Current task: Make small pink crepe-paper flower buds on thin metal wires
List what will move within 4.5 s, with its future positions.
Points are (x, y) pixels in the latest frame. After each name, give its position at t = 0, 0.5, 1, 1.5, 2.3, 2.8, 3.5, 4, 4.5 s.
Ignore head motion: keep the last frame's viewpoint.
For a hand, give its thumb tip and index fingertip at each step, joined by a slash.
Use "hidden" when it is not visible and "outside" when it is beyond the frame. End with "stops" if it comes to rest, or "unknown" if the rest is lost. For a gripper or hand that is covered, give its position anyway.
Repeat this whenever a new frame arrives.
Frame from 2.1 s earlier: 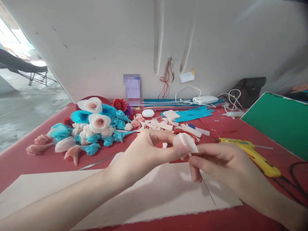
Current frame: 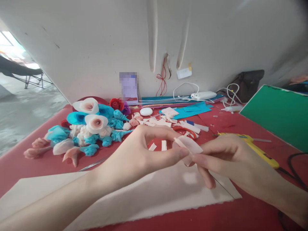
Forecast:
pink crepe-paper bud on thin wire: (189, 147) (191, 150) (192, 149) (193, 143) (196, 142) (196, 148) (193, 170) (192, 163) (192, 160)
left hand: (187, 148)/(199, 157) (194, 165)/(200, 158) (190, 161)/(194, 165) (195, 152)/(187, 157) (191, 151)/(192, 158) (194, 156)/(195, 164) (195, 179)/(195, 179) (193, 175)/(199, 173) (193, 166)/(196, 167)
right hand: (188, 159)/(193, 182) (189, 165)/(215, 203) (188, 164)/(203, 203) (188, 160)/(194, 191) (189, 158)/(195, 181) (187, 167)/(209, 195) (195, 183)/(227, 208) (197, 181)/(216, 205) (199, 175)/(206, 187)

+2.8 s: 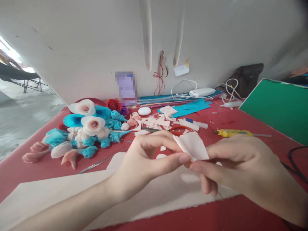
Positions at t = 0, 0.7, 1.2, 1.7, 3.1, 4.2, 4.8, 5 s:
pink crepe-paper bud on thin wire: (193, 147) (190, 170) (189, 163) (189, 159) (189, 158) (193, 161) (196, 166) (196, 167)
left hand: (190, 155)/(191, 164) (192, 178)/(192, 179) (190, 174)/(196, 173) (190, 166)/(193, 166) (188, 166)/(183, 156) (186, 167)/(195, 172) (185, 171)/(198, 185) (181, 169)/(198, 183)
right hand: (184, 167)/(206, 195) (192, 182)/(225, 206) (194, 180)/(214, 204) (196, 174)/(204, 186) (191, 166)/(213, 190) (194, 171)/(195, 184) (200, 182)/(205, 199) (198, 180)/(204, 198)

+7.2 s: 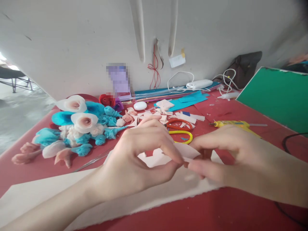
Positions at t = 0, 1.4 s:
pink crepe-paper bud on thin wire: (186, 153) (180, 159)
right hand: (185, 165)/(206, 174) (249, 134)/(254, 140)

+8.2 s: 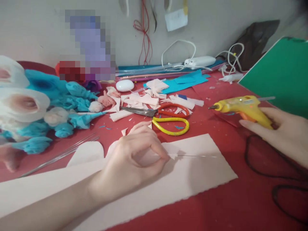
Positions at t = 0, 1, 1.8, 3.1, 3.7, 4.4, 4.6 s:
pink crepe-paper bud on thin wire: (169, 153) (169, 152) (171, 153) (174, 157) stops
left hand: (162, 153)/(165, 163) (163, 154)/(165, 163) (167, 156)/(169, 166) (169, 161)/(169, 169) (170, 163)/(171, 172) (170, 163)/(173, 147) (170, 159)/(172, 149)

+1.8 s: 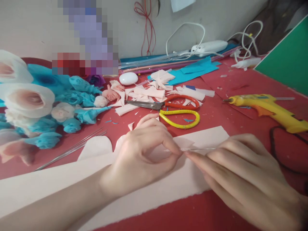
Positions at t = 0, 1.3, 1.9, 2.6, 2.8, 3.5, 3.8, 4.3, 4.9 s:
pink crepe-paper bud on thin wire: (183, 146) (186, 151) (187, 151) (188, 148) (188, 149) (189, 143) (188, 142) (190, 146) (189, 143)
left hand: (178, 149)/(182, 160) (180, 155)/(182, 163) (183, 156)/(184, 167) (182, 157)/(185, 140) (182, 153)/(184, 142) (184, 149)/(184, 150) (185, 148)/(185, 151) (184, 150)/(186, 154) (181, 149)/(184, 152)
right hand: (208, 167)/(185, 154) (187, 159)/(179, 161) (188, 159)/(177, 162) (191, 156)/(179, 157) (189, 155)/(178, 153) (185, 155)/(180, 153) (189, 154)/(189, 162) (186, 153)/(188, 163) (190, 150)/(184, 156)

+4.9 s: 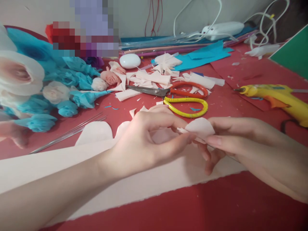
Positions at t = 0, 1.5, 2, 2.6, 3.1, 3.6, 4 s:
pink crepe-paper bud on thin wire: (198, 130) (198, 130) (198, 131) (197, 133) (200, 127) (205, 129) hidden
left hand: (190, 136)/(192, 139) (195, 138)/(194, 143) (195, 137)/(194, 145) (193, 136)/(184, 144) (198, 145)/(198, 132) (207, 143)/(219, 142) unknown
right hand: (199, 137)/(190, 144) (199, 140)/(196, 150) (200, 140)/(202, 144) (206, 141)/(208, 144) (200, 138)/(203, 148) (211, 144)/(201, 149) unknown

